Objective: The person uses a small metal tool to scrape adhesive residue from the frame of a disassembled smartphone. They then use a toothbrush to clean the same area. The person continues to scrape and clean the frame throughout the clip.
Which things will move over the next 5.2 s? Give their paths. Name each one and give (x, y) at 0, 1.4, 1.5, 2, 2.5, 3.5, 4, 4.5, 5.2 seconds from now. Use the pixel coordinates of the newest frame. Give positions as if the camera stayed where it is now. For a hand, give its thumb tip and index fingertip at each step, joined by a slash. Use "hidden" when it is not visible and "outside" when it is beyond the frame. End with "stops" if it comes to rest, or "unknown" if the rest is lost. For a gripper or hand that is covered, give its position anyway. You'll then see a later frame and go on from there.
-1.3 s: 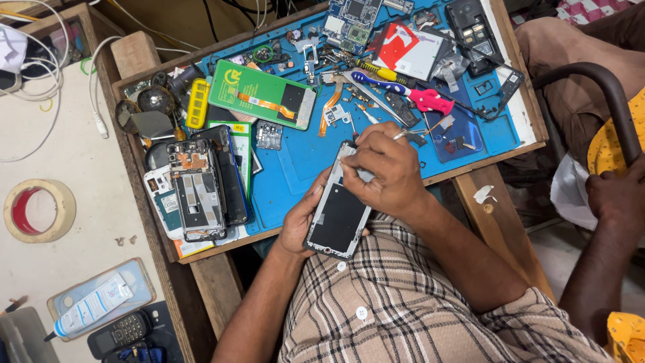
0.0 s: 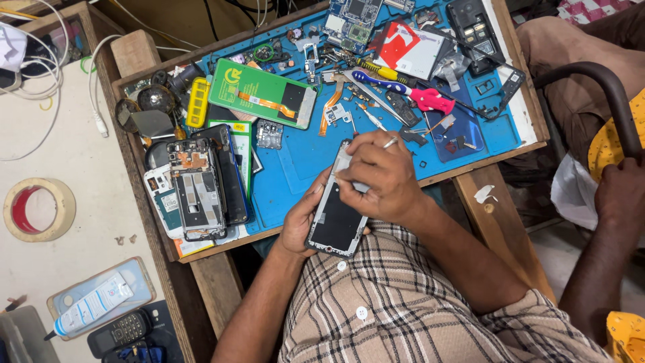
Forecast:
left hand: (318, 185)/(345, 161) (321, 186)/(348, 161) (322, 185)/(349, 161) (321, 186)/(350, 163) (318, 186)/(341, 149) stops
right hand: (342, 174)/(347, 172) (347, 170)/(351, 166) (347, 169)/(352, 165) (351, 163)/(356, 159) (355, 162)/(358, 154) (346, 171)/(348, 163) (345, 167)/(347, 160) (345, 172)/(346, 166) (344, 171)/(345, 165)

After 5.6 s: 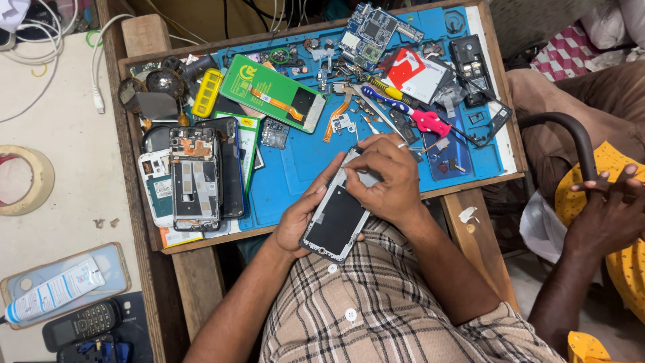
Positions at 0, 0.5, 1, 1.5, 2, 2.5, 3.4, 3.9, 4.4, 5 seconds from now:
disassembled smartphone frame with silver and black plate: (341, 206) (339, 207) (340, 210) (339, 211) (340, 212) (337, 206) (320, 191) (317, 190) (324, 184) (324, 209)
left hand: (322, 186)/(343, 156) (320, 187)/(340, 155) (322, 190)/(342, 157) (322, 191)/(341, 158) (322, 192)/(341, 159) (314, 190)/(333, 154) (291, 191)/(330, 159) (289, 191)/(322, 156) (291, 200)/(315, 149) (243, 193)/(311, 161)
right hand: (348, 169)/(352, 164) (350, 165)/(355, 159) (353, 162)/(357, 157) (351, 168)/(355, 163) (354, 162)/(359, 159) (396, 142)/(402, 136) (363, 166)/(361, 161) (367, 165)/(364, 161) (371, 175)/(372, 172) (365, 201)/(367, 196)

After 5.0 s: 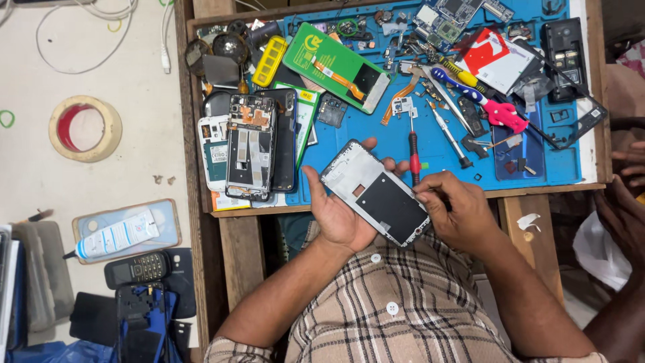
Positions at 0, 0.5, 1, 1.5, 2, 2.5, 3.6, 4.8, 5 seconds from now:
left hand: (297, 166)/(372, 141) (320, 164)/(379, 147) (329, 166)/(379, 151) (325, 163)/(381, 149) (326, 163)/(383, 148) (337, 167)/(388, 154) (339, 172)/(377, 162) (334, 170)/(390, 158) (337, 169)/(393, 157)
right hand: (420, 191)/(423, 186) (362, 183)/(359, 175) (353, 175)/(356, 170) (359, 179)/(363, 170) (367, 191)/(355, 181) (351, 185)/(355, 178) (353, 187)/(358, 183) (351, 189)/(357, 184) (350, 193)/(354, 190)

